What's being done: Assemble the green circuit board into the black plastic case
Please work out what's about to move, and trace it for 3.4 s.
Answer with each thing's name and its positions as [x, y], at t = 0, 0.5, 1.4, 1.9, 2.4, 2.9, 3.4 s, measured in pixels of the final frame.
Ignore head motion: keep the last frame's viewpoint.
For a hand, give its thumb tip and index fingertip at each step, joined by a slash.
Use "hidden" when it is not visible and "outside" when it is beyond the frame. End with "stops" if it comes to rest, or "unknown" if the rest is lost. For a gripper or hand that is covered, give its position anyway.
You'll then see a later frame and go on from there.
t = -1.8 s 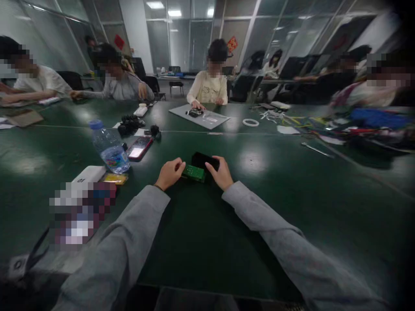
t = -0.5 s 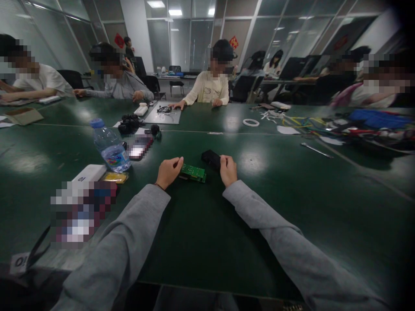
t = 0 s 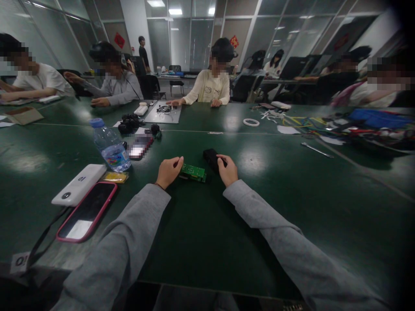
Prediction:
green circuit board with small display: [194, 173] [194, 173] [193, 172] [193, 172] [196, 173] [199, 168] [201, 166]
right hand: [219, 158]/[217, 156] [219, 158]/[219, 156] [197, 176]/[194, 167] [199, 172]/[196, 168] [197, 174]/[198, 165] [207, 162]/[203, 163] [212, 161]/[209, 160]

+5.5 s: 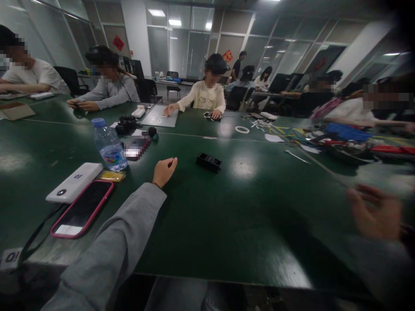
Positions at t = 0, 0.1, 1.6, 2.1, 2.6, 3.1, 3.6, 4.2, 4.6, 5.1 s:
black plastic case: [209, 162] [209, 162] hidden hidden [263, 165] [194, 173] stops
left hand: [177, 159]/[173, 169] [176, 159]/[173, 169] [179, 160]/[175, 170] [179, 160]/[175, 171] [179, 160]/[174, 170] [177, 157]/[173, 168] [184, 162]/[182, 163] [185, 165]/[185, 168] [186, 168]/[185, 167] [187, 173]/[186, 166]

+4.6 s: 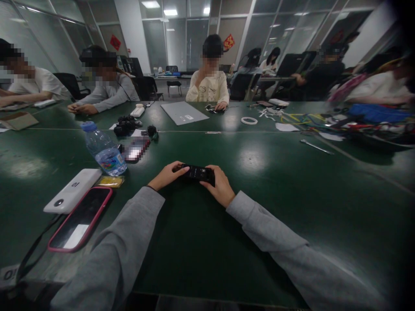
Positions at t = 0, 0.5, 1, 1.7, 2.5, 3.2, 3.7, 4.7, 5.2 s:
black plastic case: [197, 174] [196, 175] [197, 177] [197, 176] [195, 175] [218, 155] [219, 161] [209, 167] [208, 169]
left hand: [187, 169]/[186, 167] [188, 174]/[188, 167] [187, 178]/[187, 167] [187, 182]/[188, 165] [183, 162]/[187, 168] [186, 168]/[186, 161] [180, 165]/[179, 160] [185, 172]/[184, 161] [184, 169]/[185, 166]
right hand: [203, 181]/[206, 169] [201, 181]/[207, 168] [203, 178]/[205, 169] [204, 179]/[206, 169] [199, 185]/[199, 169] [217, 169]/[229, 153] [219, 166]/[228, 158] [209, 176]/[214, 165] [209, 176]/[213, 165]

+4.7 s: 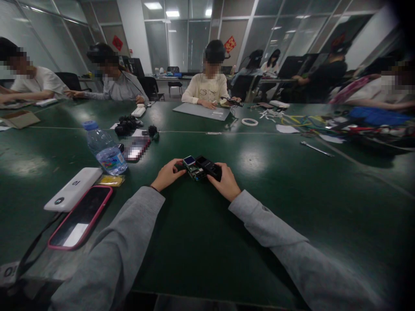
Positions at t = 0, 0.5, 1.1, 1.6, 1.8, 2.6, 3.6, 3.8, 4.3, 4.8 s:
black plastic case: [209, 168] [208, 169] [208, 168] [217, 165] [216, 165] [216, 165] [224, 161] [225, 160] [222, 163] [219, 163]
left hand: [186, 172]/[184, 161] [184, 169]/[185, 166] [186, 172]/[184, 167] [184, 168]/[178, 168] [183, 168]/[178, 168] [184, 170]/[180, 167] [188, 176]/[184, 172] stops
right hand: [209, 176]/[214, 165] [209, 176]/[213, 165] [209, 176]/[213, 165] [216, 171]/[223, 162] [216, 171]/[222, 163] [215, 171]/[222, 163] [227, 162]/[232, 159] [229, 161]/[233, 159] [226, 163]/[230, 161] [222, 165]/[227, 160]

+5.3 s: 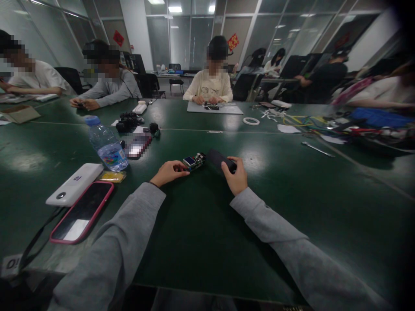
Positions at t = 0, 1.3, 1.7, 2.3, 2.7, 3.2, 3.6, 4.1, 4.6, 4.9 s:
black plastic case: [220, 162] [221, 160] [217, 163] [209, 169] [215, 163] [213, 164] [207, 165] [201, 163] stops
left hand: [189, 174]/[186, 169] [187, 170]/[185, 166] [182, 165]/[178, 158] [181, 166]/[181, 154] [182, 163]/[183, 156] stops
right hand: [223, 163]/[228, 158] [225, 162]/[229, 158] [224, 162]/[226, 161] [214, 168]/[216, 163] [219, 165]/[223, 157] [215, 169]/[218, 160] [209, 172]/[211, 163] [203, 181]/[204, 164] [203, 181]/[204, 162] [204, 179]/[203, 167]

